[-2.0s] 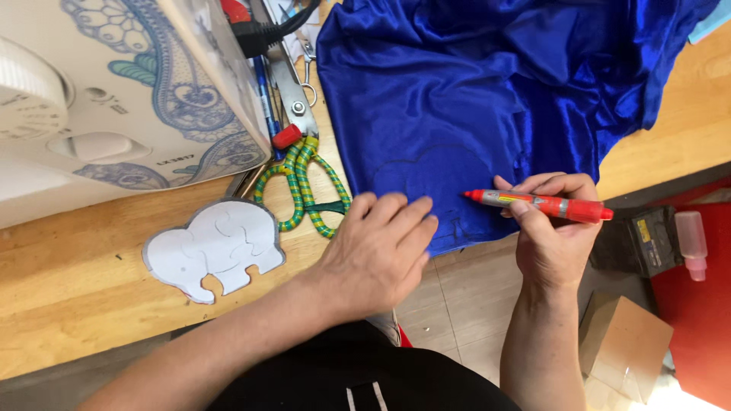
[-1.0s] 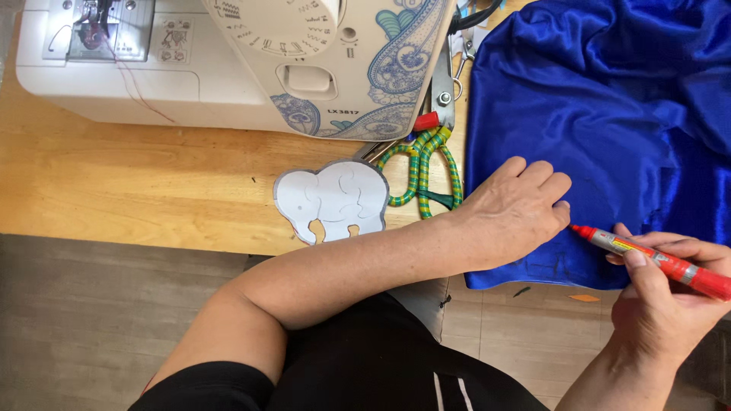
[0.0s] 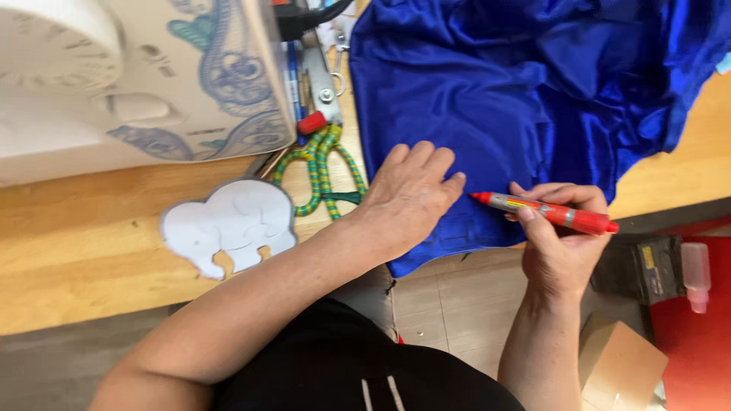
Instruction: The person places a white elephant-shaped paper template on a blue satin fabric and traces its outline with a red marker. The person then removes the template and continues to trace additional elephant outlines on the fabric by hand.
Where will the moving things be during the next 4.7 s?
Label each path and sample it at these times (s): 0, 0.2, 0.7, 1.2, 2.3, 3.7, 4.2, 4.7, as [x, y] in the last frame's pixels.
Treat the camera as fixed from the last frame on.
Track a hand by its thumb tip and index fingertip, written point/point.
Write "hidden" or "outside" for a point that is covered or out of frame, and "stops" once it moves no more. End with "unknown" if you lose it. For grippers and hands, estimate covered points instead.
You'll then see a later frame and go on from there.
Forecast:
red marker: [544, 212] [548, 214] [541, 217] [553, 222] [543, 217] [564, 226] [554, 215] [541, 213]
left hand: [446, 192]/[459, 178] [437, 189]/[464, 171] [445, 178]/[467, 180] [445, 179]/[467, 181] [444, 179]/[466, 180] [463, 267]/[471, 252] [450, 261]/[471, 242] [448, 277]/[470, 230]
right hand: [524, 207]/[552, 204] [528, 207]/[558, 206] [514, 208]/[547, 207] [529, 214]/[561, 211] [517, 209]/[549, 208] [550, 225]/[579, 221] [533, 209]/[566, 207] [512, 206]/[549, 205]

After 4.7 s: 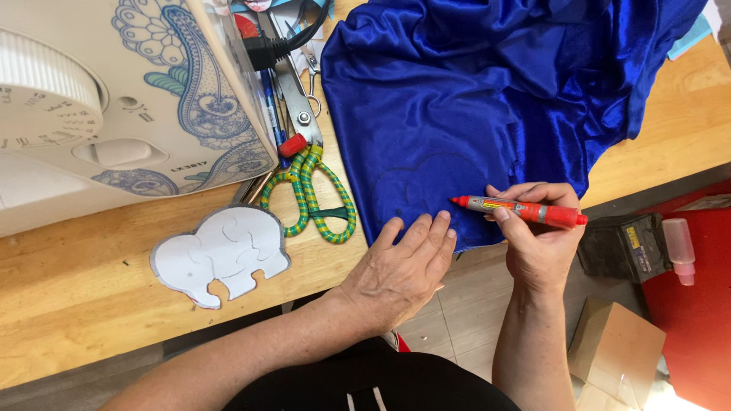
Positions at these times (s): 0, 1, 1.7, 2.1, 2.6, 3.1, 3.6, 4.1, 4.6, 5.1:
red marker: [519, 210] [518, 210] [519, 208] [519, 209] [525, 209] [543, 211] [540, 212] [551, 215] [540, 209] [535, 210]
left hand: [439, 281]/[454, 234] [454, 306]/[447, 215] [452, 298]/[445, 216] [451, 297]/[448, 216] [450, 297]/[447, 216] [455, 296]/[446, 213] [455, 296]/[446, 213] [454, 295]/[446, 214] [468, 316]/[454, 281] [459, 308]/[461, 263]
right hand: [491, 206]/[525, 201] [493, 205]/[525, 202] [490, 200]/[522, 201] [491, 202]/[523, 203] [497, 199]/[532, 201] [523, 204]/[553, 202] [520, 206]/[551, 204] [529, 207]/[561, 207] [519, 201]/[550, 200] [515, 203]/[547, 200]

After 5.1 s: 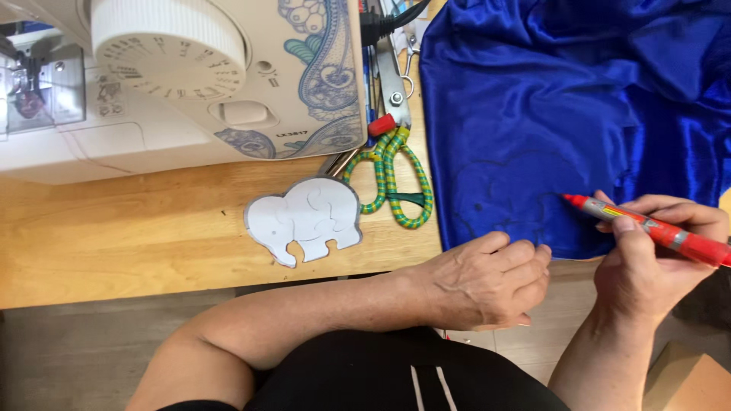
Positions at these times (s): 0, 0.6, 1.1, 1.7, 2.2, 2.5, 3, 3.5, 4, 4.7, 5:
red marker: [646, 228] [646, 230] [661, 238] [651, 238] [640, 236] [663, 247] [643, 240] [646, 244] [660, 248] [650, 244] [668, 254]
left hand: [531, 318]/[544, 272] [532, 318]/[548, 259] [534, 314]/[556, 245] [534, 314]/[554, 244] [534, 314]/[554, 244] [534, 314]/[553, 245] [528, 317]/[547, 247] [529, 317]/[551, 248] [529, 313]/[555, 245] [532, 314]/[547, 253] [549, 277]/[543, 238]
right hand: [621, 217]/[666, 219] [625, 222]/[666, 223] [634, 225]/[676, 232] [624, 224]/[663, 231] [611, 222]/[652, 228] [639, 233]/[680, 239] [617, 225]/[661, 232] [624, 233]/[667, 238] [635, 232]/[678, 241] [620, 229]/[665, 237] [641, 240]/[683, 246]

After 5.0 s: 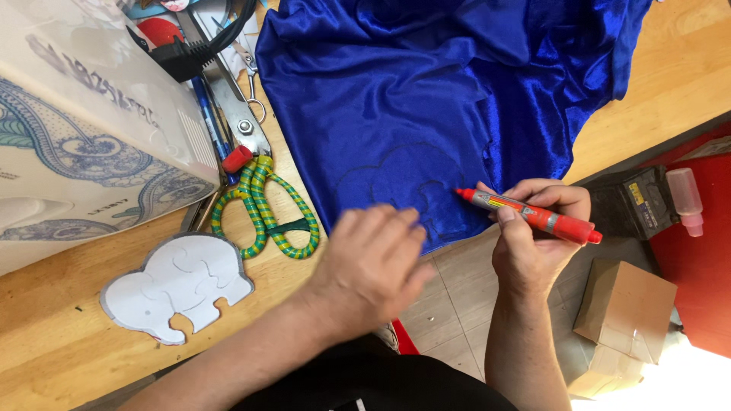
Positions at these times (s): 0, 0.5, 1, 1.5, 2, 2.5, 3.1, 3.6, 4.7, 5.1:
red marker: [529, 215] [512, 209] [516, 209] [508, 207] [518, 212] [520, 212] [517, 215] stops
left hand: [436, 269]/[420, 233] [415, 240]/[429, 211] [435, 261]/[436, 267] [423, 261]/[423, 268] [419, 253]/[428, 234] [423, 262]/[433, 249] [421, 268]/[433, 254] [422, 266]/[436, 245] [425, 273]/[436, 258] [426, 273]/[435, 258]
right hand: [505, 208]/[538, 204] [489, 205]/[522, 199] [488, 200]/[524, 197] [488, 200]/[520, 201] [496, 203]/[529, 201] [499, 206]/[531, 202] [494, 209]/[524, 206] [485, 204]/[519, 200] [492, 205]/[530, 206] [490, 205]/[529, 207]

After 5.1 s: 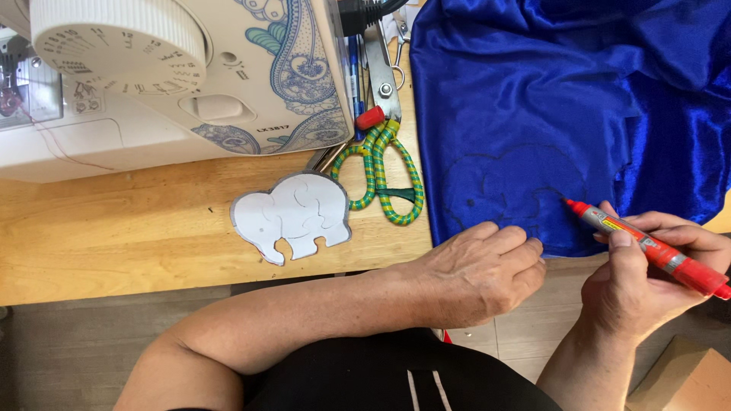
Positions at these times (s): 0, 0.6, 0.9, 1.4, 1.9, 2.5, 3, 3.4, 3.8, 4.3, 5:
red marker: [646, 247] [653, 247] [648, 244] [653, 252] [650, 251] [657, 251] [658, 254] [662, 254] [656, 250] [664, 259] [654, 256]
left hand: [527, 278]/[540, 267] [528, 265]/[547, 250] [528, 266]/[550, 250] [527, 270]/[548, 254] [526, 271]/[551, 253] [535, 276]/[548, 266] [538, 279]/[545, 271] [537, 280]/[546, 273] [537, 303]/[538, 302] [527, 300]/[517, 311] [528, 264]/[548, 245]
right hand: [621, 231]/[669, 245] [628, 232]/[671, 242] [620, 227]/[665, 238] [627, 237]/[669, 246] [619, 235]/[663, 243] [633, 239]/[672, 245] [630, 241]/[676, 245] [634, 241]/[677, 245] [626, 238]/[674, 240] [635, 244]/[681, 246] [623, 241]/[675, 248]

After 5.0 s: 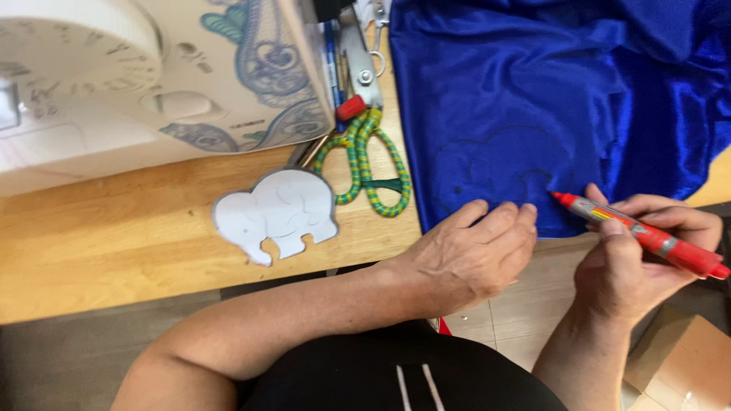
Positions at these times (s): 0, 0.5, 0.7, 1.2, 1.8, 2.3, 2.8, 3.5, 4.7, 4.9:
red marker: [640, 233] [633, 229] [646, 237] [632, 239] [647, 242] [647, 241] [649, 244] [661, 253] stops
left hand: [517, 249]/[536, 228] [529, 274]/[543, 241] [530, 271]/[542, 246] [515, 295]/[543, 224] [518, 299]/[533, 232] [514, 294]/[524, 235] [498, 290]/[505, 243] [442, 285]/[447, 267] [436, 282]/[443, 264] [448, 277]/[447, 265]
right hand: [609, 220]/[660, 224] [605, 219]/[648, 221] [620, 225]/[658, 227] [603, 225]/[647, 230] [620, 229]/[660, 234] [619, 229]/[661, 234] [621, 230]/[665, 235] [642, 242]/[683, 249] [636, 244]/[674, 250] [638, 247]/[671, 252]

